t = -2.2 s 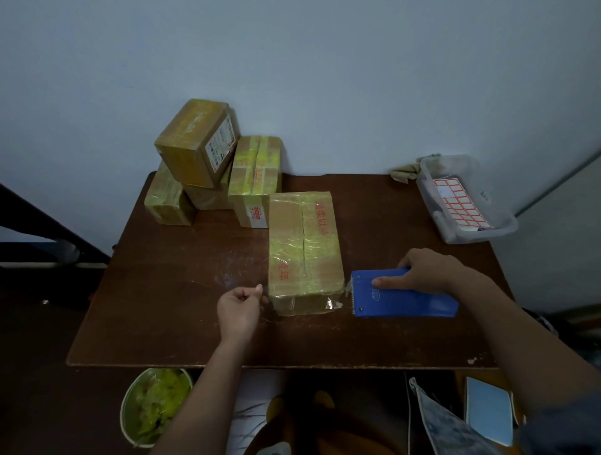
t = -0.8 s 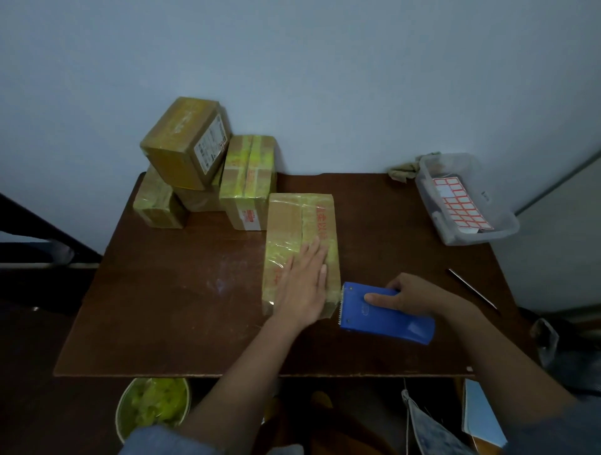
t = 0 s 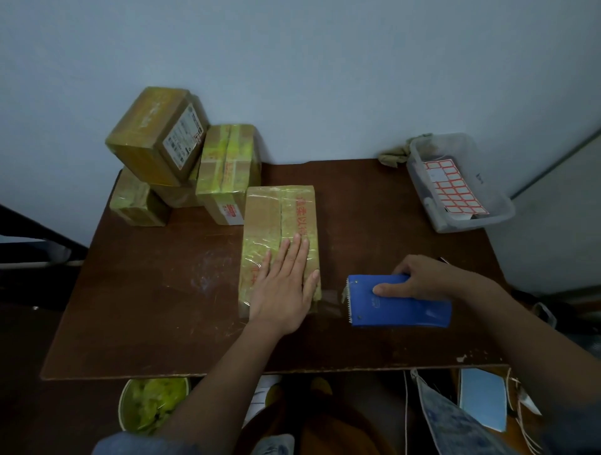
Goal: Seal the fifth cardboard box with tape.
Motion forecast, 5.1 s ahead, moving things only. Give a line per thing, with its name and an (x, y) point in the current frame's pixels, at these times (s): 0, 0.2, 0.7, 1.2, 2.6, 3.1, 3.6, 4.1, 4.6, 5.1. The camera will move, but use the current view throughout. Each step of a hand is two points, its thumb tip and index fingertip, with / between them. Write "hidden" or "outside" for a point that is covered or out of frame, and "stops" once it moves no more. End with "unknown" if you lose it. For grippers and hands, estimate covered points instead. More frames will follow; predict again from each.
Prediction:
blue tape dispenser: (398, 302) (399, 303) (395, 299) (389, 304) (372, 289) stops
left hand: (314, 268)/(302, 234) (314, 269)/(302, 235) (321, 278)/(302, 235) (321, 279)/(304, 237) (240, 264)/(228, 253) (242, 270)/(260, 270) (247, 279)/(248, 257) (257, 294)/(264, 266) (261, 295)/(263, 269) (250, 302)/(224, 265)
right hand: (373, 285)/(386, 296) (372, 287)/(387, 295) (358, 284)/(384, 282) (348, 292)/(382, 286) (330, 281)/(320, 292) (325, 282)/(318, 296) (333, 271)/(334, 262) (273, 297)/(299, 251) (278, 298)/(301, 254) (307, 296)/(339, 254)

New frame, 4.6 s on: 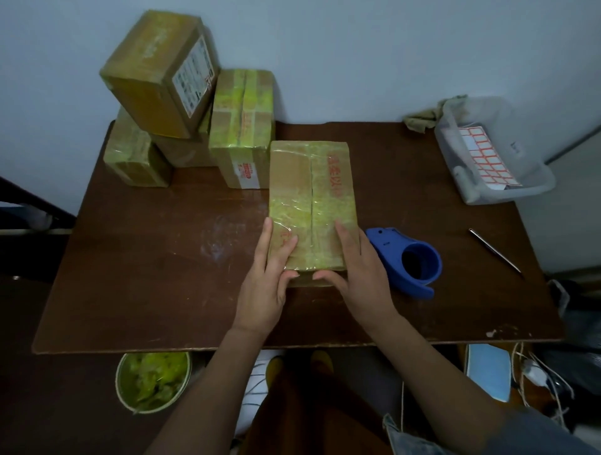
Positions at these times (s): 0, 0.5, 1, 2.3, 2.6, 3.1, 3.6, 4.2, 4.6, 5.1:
left hand: (295, 262)/(295, 234) (287, 269)/(255, 226) (254, 230)/(262, 210) (292, 234)/(279, 226) (267, 238)/(285, 251) (307, 225)/(279, 217) (276, 229)/(266, 198) (283, 276)/(276, 216) (271, 237)/(262, 214) (297, 247)/(285, 228)
right hand: (314, 266)/(336, 219) (351, 264)/(384, 219) (376, 221)/(358, 209) (326, 231)/(342, 215) (360, 233)/(351, 219) (314, 223)/(354, 203) (348, 223)/(352, 202) (326, 268)/(353, 213) (343, 247)/(351, 221) (343, 228)/(348, 214)

